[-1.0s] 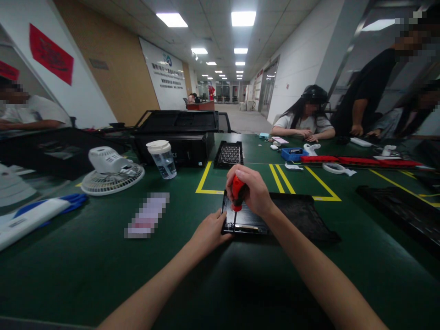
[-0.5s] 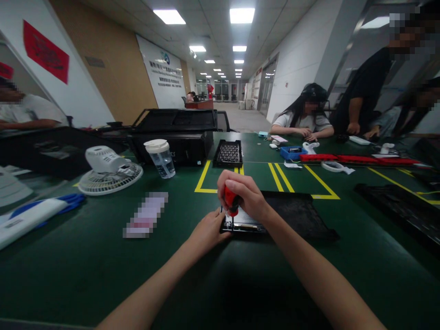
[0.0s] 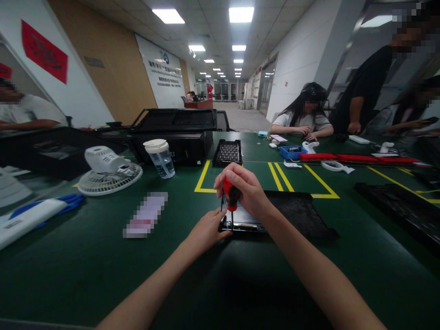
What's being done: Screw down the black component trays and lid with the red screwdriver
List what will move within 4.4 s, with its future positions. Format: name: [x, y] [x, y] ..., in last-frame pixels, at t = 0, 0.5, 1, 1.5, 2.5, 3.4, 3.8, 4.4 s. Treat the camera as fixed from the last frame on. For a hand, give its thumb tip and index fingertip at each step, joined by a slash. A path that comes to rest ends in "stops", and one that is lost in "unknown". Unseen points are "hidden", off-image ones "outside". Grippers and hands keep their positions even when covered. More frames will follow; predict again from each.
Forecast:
red and black screwdriver: [232, 201] [233, 199] [234, 199] [235, 196] [238, 195] [240, 195] stops
left hand: [230, 233]/[230, 214] [228, 230]/[232, 219] [230, 230]/[232, 226] [230, 229]/[231, 228] [233, 227]/[235, 226] [225, 214]/[228, 206] [223, 236]/[225, 200] [228, 234]/[227, 202]
right hand: [227, 173]/[224, 182] [233, 175]/[226, 182] [235, 174]/[227, 179] [236, 170]/[228, 176] [239, 171]/[232, 176] [241, 171]/[235, 176] [241, 172]/[228, 177] [245, 176]/[231, 177]

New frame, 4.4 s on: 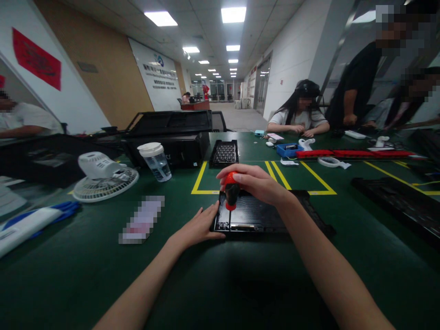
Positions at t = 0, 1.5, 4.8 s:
right hand: [233, 176]/[220, 178] [221, 180]/[223, 178] [232, 171]/[219, 174]

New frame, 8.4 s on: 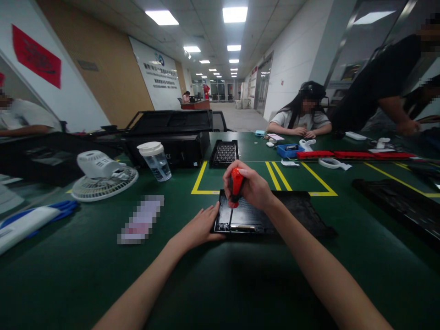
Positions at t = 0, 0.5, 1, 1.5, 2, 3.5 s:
right hand: [239, 171]/[231, 176] [238, 171]/[231, 177] [236, 173]/[230, 177] [243, 171]/[239, 174] [245, 170]/[243, 173] [227, 183]/[228, 188]

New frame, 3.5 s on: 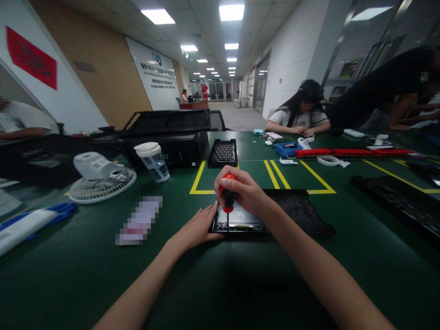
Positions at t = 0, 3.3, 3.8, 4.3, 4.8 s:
right hand: [222, 182]/[222, 187] [235, 174]/[222, 174] [231, 178]/[224, 178] [229, 178]/[225, 177] [225, 180]/[228, 177]

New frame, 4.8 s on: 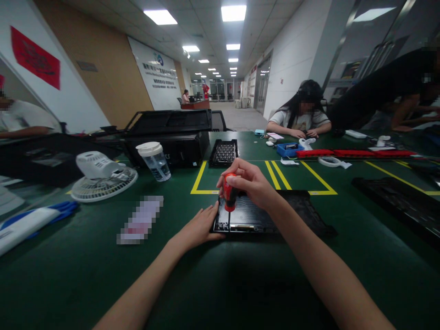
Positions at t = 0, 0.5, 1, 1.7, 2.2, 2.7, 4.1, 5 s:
right hand: [228, 180]/[230, 177] [227, 180]/[236, 180] [228, 179]/[235, 179] [225, 179]/[238, 183] [222, 178]/[239, 182] [225, 172]/[242, 181] [226, 181]/[215, 187] [223, 183]/[215, 186]

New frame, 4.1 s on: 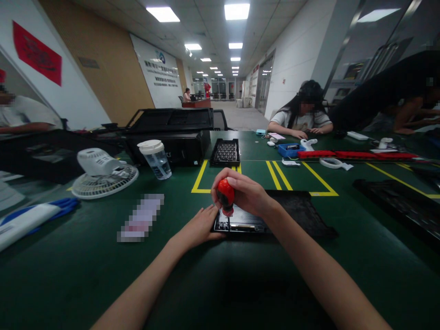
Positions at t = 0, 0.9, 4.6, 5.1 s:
right hand: [230, 180]/[218, 186] [227, 182]/[219, 185] [234, 182]/[227, 182] [237, 179]/[235, 177]

